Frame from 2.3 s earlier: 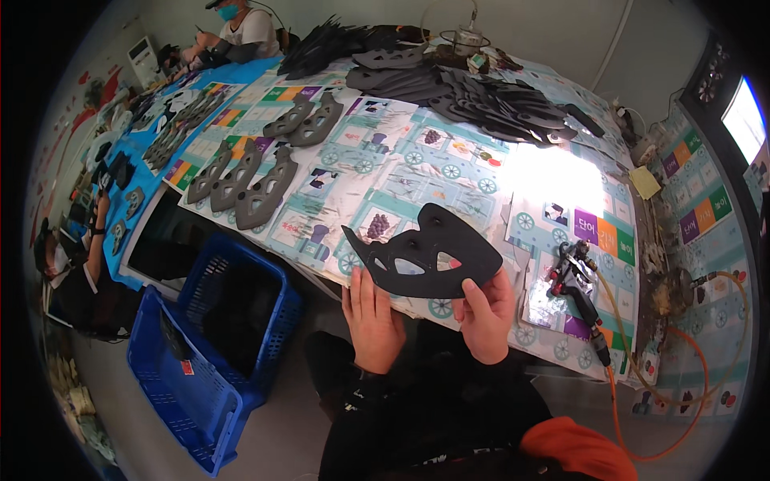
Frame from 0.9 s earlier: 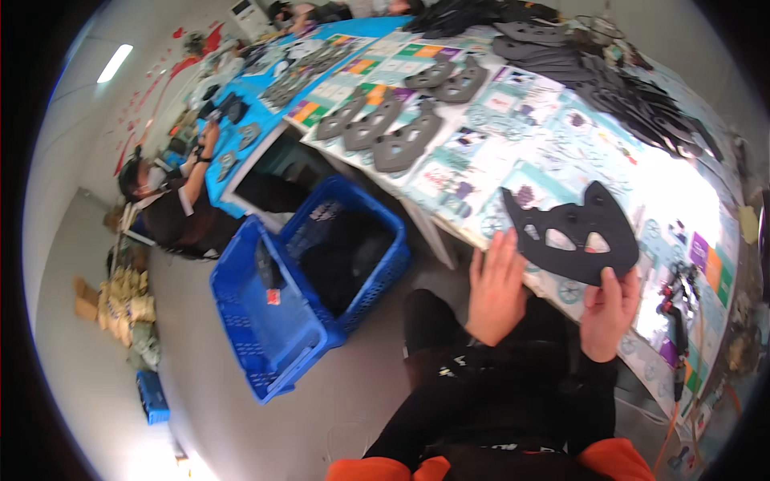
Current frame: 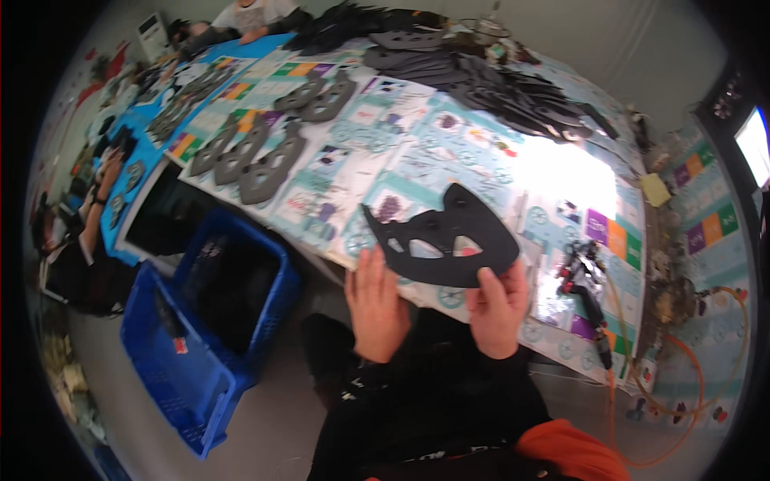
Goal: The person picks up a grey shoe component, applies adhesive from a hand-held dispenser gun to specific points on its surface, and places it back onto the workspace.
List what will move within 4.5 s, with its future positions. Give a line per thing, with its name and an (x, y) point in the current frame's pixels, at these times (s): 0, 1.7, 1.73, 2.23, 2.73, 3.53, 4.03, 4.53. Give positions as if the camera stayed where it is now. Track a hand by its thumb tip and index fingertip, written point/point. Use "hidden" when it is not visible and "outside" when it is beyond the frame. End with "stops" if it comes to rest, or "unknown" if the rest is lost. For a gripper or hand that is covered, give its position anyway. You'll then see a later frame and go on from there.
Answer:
grey shoe upper panel with cut-outs: (446, 245) (447, 237) (452, 236) (456, 231) (432, 243) (443, 246) (454, 241) (454, 236)
left hand: (395, 294)/(389, 267) (392, 297)/(390, 268) (393, 298)/(391, 269) outside (383, 366)/(379, 334) (471, 426)/(466, 440) outside (356, 352)/(331, 321)
right hand: (483, 270)/(492, 248) (483, 261)/(490, 240) (487, 261)/(494, 240) (497, 256)/(502, 237) (473, 268)/(481, 244) (476, 269)/(485, 248) (493, 265)/(503, 242) (491, 260)/(500, 236)

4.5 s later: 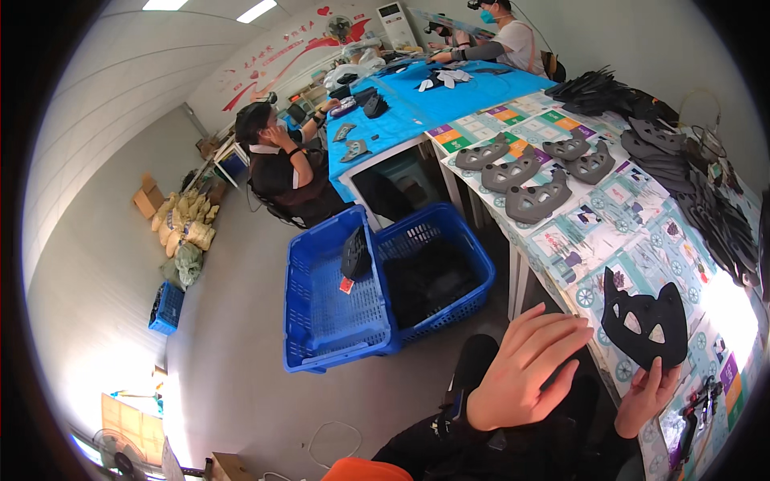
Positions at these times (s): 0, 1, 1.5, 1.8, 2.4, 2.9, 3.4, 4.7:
grey shoe upper panel with cut-outs: (645, 327) (646, 330) (645, 325) (637, 325) (636, 325) (636, 327) (631, 334) (612, 315)
left hand: (570, 365)/(584, 330) (472, 277)/(420, 223) (628, 359)/(637, 310) (614, 325)/(624, 311) (627, 464)/(594, 473) (610, 352)/(601, 315) (619, 409)/(607, 330) (505, 378)/(501, 391)
right hand: (658, 360)/(672, 344) (663, 364)/(674, 352) (655, 357)/(665, 345) (651, 357)/(663, 342) (646, 356)/(656, 346) (645, 361)/(659, 348) (639, 366)/(648, 353) (617, 364)/(621, 346)

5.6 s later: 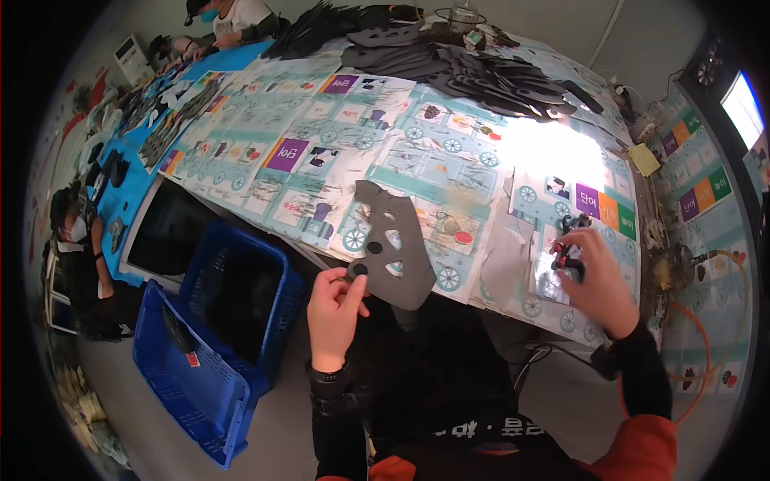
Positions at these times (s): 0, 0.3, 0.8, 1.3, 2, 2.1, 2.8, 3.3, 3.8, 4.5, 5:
grey shoe upper panel with cut-outs: (392, 249) (412, 233) (440, 220) (443, 219) (440, 213) (447, 213) (439, 217) (440, 217) (442, 217) (442, 218) hidden
black and red adhesive gun: (570, 253) (580, 250) (604, 228) (523, 243) (533, 234) (538, 232) (520, 233) (522, 255) (522, 254) (530, 233) (537, 214)
left hand: (361, 281)/(351, 273) (372, 244)/(363, 229) (398, 235)/(394, 204) (414, 219)/(409, 207) (423, 216)/(412, 200) (426, 216)/(416, 200) (411, 217)/(405, 205) unknown
right hand: (564, 273)/(568, 243) (580, 275)/(591, 240) (604, 254)/(585, 209) (528, 254)/(497, 234) (529, 254)/(508, 237) (533, 257)/(511, 238) (500, 250)/(485, 236) (495, 260)/(488, 253) (494, 259)/(486, 247) (506, 242)/(498, 237) (509, 228)/(504, 223)

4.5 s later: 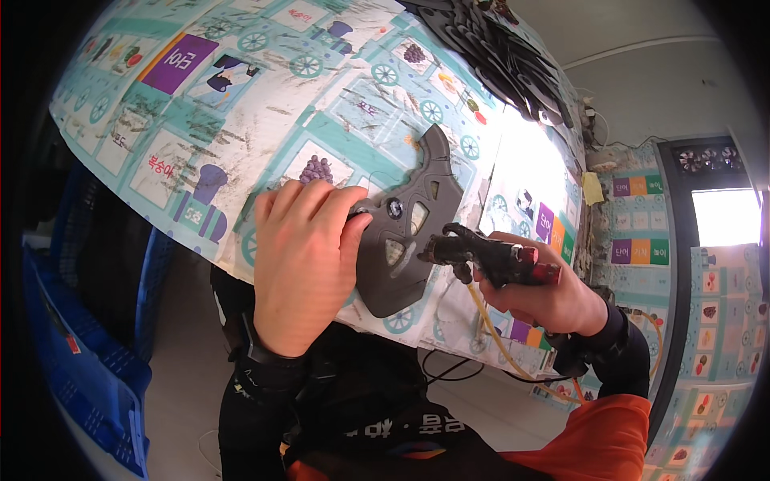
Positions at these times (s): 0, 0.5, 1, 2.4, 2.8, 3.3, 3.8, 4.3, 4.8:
black and red adhesive gun: (493, 257) (508, 237) (515, 224) (512, 203) (512, 219) (510, 221) (504, 216) (499, 238) (496, 261)
right hand: (495, 295)/(480, 279) (501, 275)/(493, 264) (509, 262)/(499, 246) (506, 241)/(494, 225) (507, 255)/(499, 241) (503, 263)/(492, 242) (496, 259)/(485, 239) (494, 280)/(481, 260) (494, 300)/(482, 284)

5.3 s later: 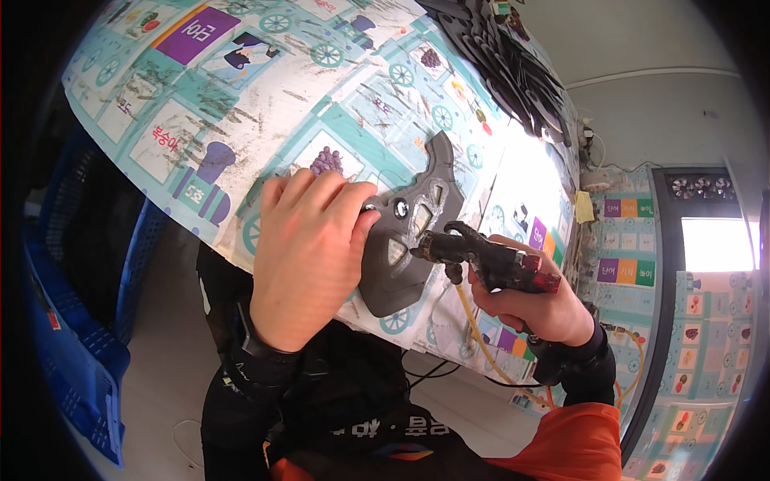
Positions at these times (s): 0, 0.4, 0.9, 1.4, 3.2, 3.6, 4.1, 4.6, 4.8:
black and red adhesive gun: (491, 259) (485, 256) (478, 270) (475, 293) (529, 274) (532, 265) (536, 270) (635, 282) (605, 258)
grey shoe upper panel with cut-outs: hidden hidden hidden hidden hidden hidden (450, 49) (427, 137) (403, 205)
right hand: (483, 298)/(473, 281) (478, 298)/(467, 279) (475, 312)/(461, 284) (476, 335)/(459, 294) (529, 298)/(542, 269) (524, 294)/(543, 269) (530, 294)/(543, 273) (617, 296)/(612, 268) (598, 301)/(586, 265)

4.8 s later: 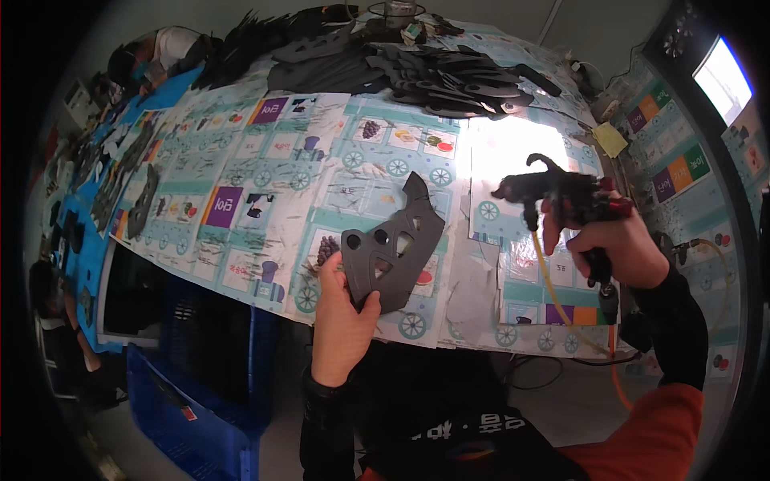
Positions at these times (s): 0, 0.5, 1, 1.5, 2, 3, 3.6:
black and red adhesive gun: (565, 196) (507, 273) (467, 296) (461, 291) (467, 284) (468, 249) (469, 229)
grey shoe upper panel with cut-outs: (393, 249) (407, 275) (402, 266) stops
left hand: (374, 286)/(349, 257) (378, 285)/(359, 249) (381, 272)/(369, 262) stops
right hand: (581, 242)/(551, 215) (530, 309)/(498, 292) (474, 324)/(464, 316) (467, 318)/(460, 305) (471, 315)/(463, 299) (471, 278)/(466, 269) (476, 260)/(469, 254)

